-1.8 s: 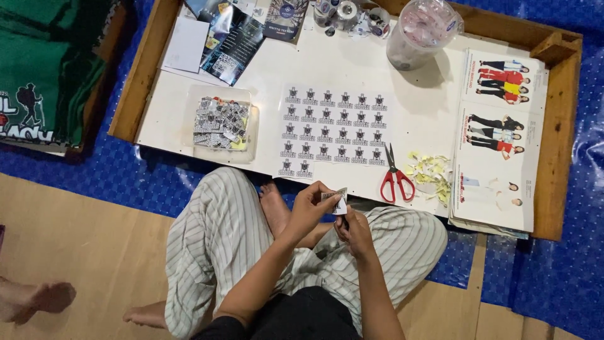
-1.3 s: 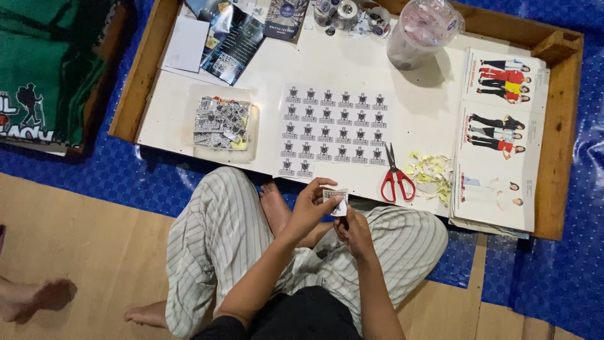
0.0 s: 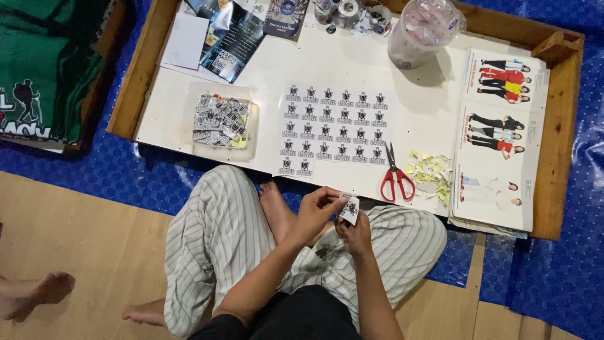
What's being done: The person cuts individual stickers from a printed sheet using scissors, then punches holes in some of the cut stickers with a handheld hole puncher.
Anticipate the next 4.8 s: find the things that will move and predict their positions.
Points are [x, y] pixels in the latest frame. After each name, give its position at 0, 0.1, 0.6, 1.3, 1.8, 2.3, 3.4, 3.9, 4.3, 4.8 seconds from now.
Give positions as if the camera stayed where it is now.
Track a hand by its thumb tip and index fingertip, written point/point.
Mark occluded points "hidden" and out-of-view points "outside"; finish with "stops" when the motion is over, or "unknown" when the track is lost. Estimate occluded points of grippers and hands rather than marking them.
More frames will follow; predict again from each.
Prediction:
small black-and-white logo sticker: [349, 209] [350, 209] [349, 209] [344, 209] [342, 209] [339, 210] stops

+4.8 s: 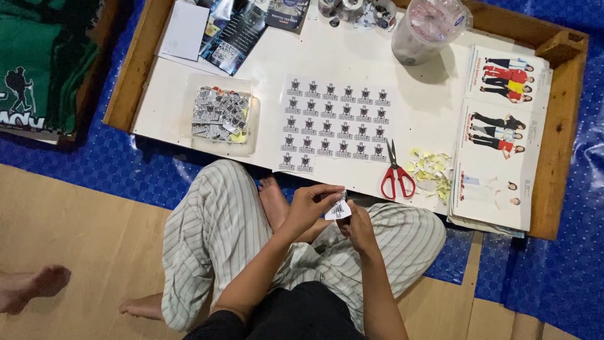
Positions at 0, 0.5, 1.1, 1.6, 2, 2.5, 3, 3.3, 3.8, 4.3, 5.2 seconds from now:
small black-and-white logo sticker: [338, 208] [334, 206] [334, 206] [334, 205] [328, 196] [325, 182] [326, 182] [325, 181] [328, 180] [336, 168] [336, 169]
small black snips: [344, 221] [345, 214] [345, 213] [345, 213] [343, 213] [339, 211] [339, 210] [339, 208] [341, 203] [345, 188] [346, 188]
left hand: [338, 199]/[342, 189] [337, 198]/[343, 192] [333, 197]/[341, 191] [334, 197]/[341, 190] [332, 197]/[334, 177] [337, 188]/[329, 183] [336, 188]/[329, 185] [333, 186]/[326, 183] [341, 187]/[332, 185] [346, 176]/[339, 174] [343, 169]/[341, 165]
right hand: [353, 198]/[344, 224] [353, 200]/[343, 222] [354, 199]/[343, 222] [353, 199]/[343, 222] [353, 199]/[343, 219] [345, 198]/[334, 218] [346, 196]/[335, 216] [346, 194]/[334, 213] [349, 190]/[337, 209] [356, 176]/[342, 194] [355, 176]/[341, 193]

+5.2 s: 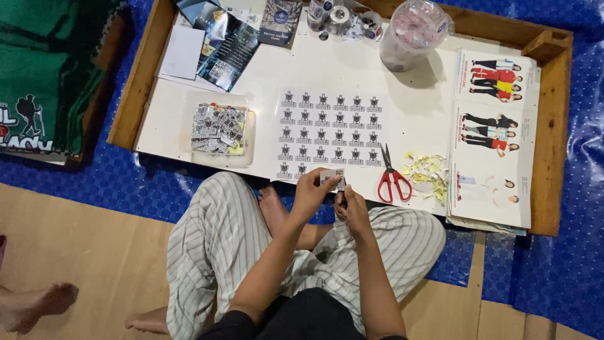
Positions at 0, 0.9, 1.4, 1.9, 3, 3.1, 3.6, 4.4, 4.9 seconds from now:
small black-and-white logo sticker: [332, 178] [334, 182] [334, 183] [335, 183] [326, 184] [327, 187] [322, 187] [335, 189] [341, 186]
small black snips: [343, 197] [344, 198] [344, 199] [344, 199] [362, 183] [364, 183] [436, 182] [359, 191] [362, 193]
left hand: [339, 178]/[337, 175] [341, 181]/[339, 178] [340, 183]/[338, 181] [339, 184]/[338, 181] [333, 183]/[330, 187] [334, 188]/[330, 190] [330, 187]/[326, 181] [337, 202]/[334, 182] [333, 193]/[330, 175]
right hand: [352, 184]/[339, 202] [355, 182]/[341, 201] [354, 182]/[340, 201] [354, 182]/[341, 202] [343, 183]/[346, 182] [347, 183]/[351, 183] [430, 177]/[435, 177] [340, 190]/[345, 191] [343, 192]/[350, 195]

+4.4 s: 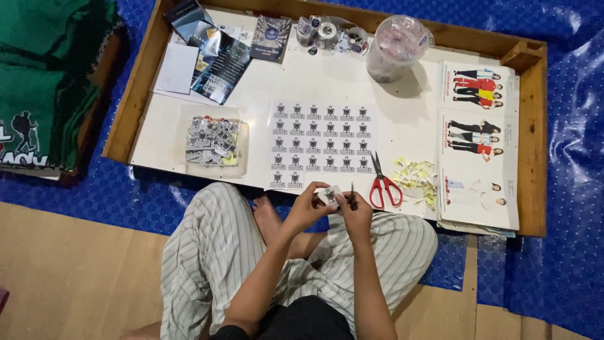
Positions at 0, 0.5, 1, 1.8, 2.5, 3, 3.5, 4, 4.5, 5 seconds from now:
small black snips: [353, 197] [356, 199] [337, 210] [338, 213] [338, 211] [339, 210] [340, 208] [339, 209] [335, 213] [336, 214]
left hand: [332, 208]/[328, 189] [328, 199]/[324, 182] [322, 191]/[323, 182] [338, 197]/[327, 197] [333, 198]/[321, 203] [333, 198]/[322, 204] [336, 199]/[322, 204] [334, 198]/[321, 202] [333, 196]/[323, 187] [334, 198]/[324, 188]
right hand: [334, 196]/[339, 198] [337, 198]/[344, 201] [348, 200]/[327, 210] [347, 205]/[336, 222] stops

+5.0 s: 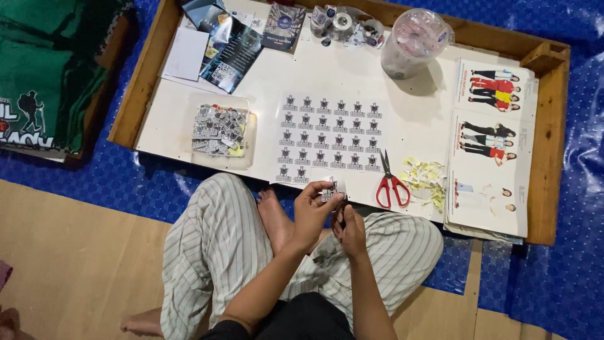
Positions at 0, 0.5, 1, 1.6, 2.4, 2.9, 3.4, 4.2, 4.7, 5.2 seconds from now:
small black-and-white logo sticker: [333, 190] [333, 190] [334, 189] [335, 192] [335, 192] [337, 194] [338, 194] [338, 195] [340, 195] [346, 195]
left hand: [341, 197]/[332, 186] [342, 197]/[332, 184] [342, 198]/[333, 184] [343, 199]/[334, 186] [341, 202]/[336, 187] [341, 204]/[338, 188] [339, 204]/[340, 188] [340, 208]/[340, 189] [345, 209]/[343, 190] [351, 203]/[344, 196]
right hand: [354, 205]/[341, 223] [352, 205]/[342, 224] [352, 204]/[343, 222] [354, 206]/[344, 223] [354, 206]/[345, 226] [354, 207]/[348, 229] [353, 210]/[357, 231] [354, 211]/[352, 231] [355, 210]/[350, 229] [361, 206]/[353, 225]

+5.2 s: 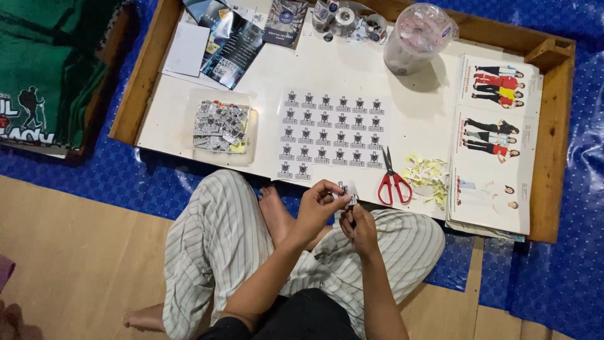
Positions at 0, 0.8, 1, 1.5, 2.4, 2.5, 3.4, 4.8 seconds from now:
left hand: [351, 200]/[343, 193] [342, 199]/[341, 176] [343, 202]/[343, 177] [344, 203]/[343, 177] [340, 202]/[341, 177] [340, 201]/[340, 177] [341, 202]/[341, 176] [345, 206]/[347, 181]
right hand: [361, 203]/[353, 222] [351, 206]/[344, 226] stops

